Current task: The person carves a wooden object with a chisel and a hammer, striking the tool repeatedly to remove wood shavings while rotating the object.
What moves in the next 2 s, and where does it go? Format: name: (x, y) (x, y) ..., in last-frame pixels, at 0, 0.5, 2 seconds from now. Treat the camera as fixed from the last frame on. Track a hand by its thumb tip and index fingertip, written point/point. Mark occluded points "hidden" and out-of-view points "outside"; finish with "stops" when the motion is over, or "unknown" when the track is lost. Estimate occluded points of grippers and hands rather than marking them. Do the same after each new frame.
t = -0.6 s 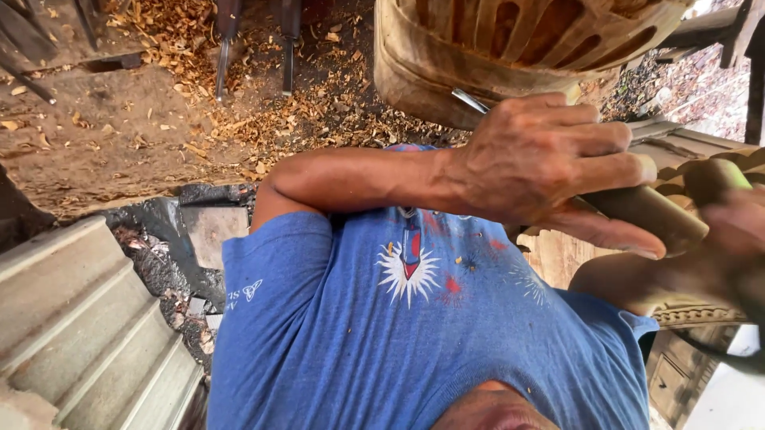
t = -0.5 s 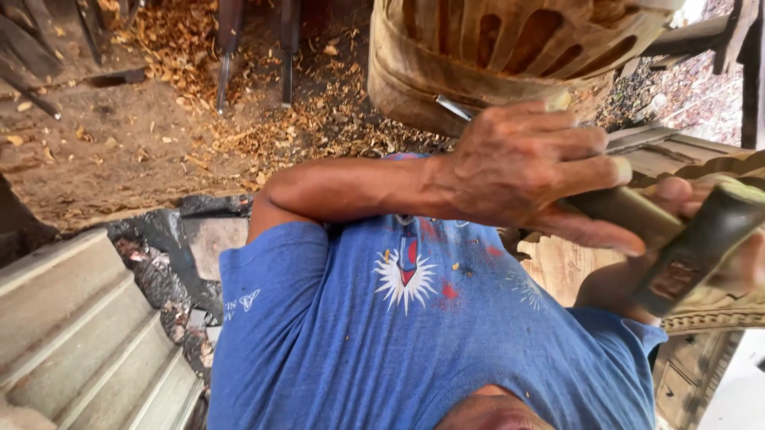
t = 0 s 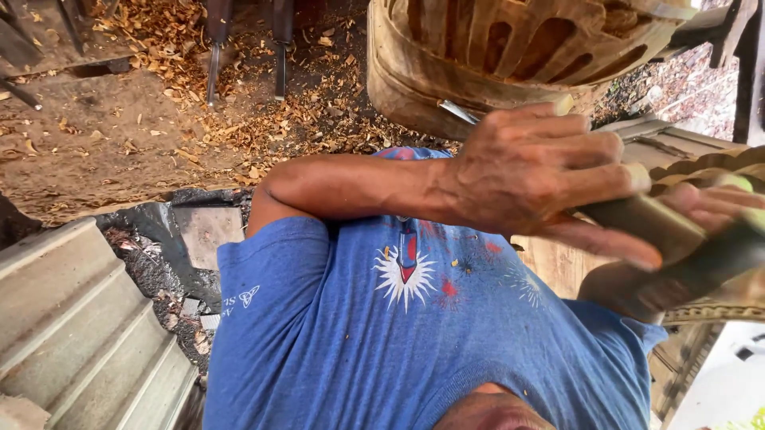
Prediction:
wood chisel with dark handle: (586, 186) (581, 187) (228, 20)
claw hammer: (722, 245) (729, 233) (587, 126)
left hand: (634, 273)/(629, 186) (622, 270)/(604, 188) outside
right hand: (684, 213)/(694, 221) (670, 192)/(686, 204) (558, 115)/(578, 123)

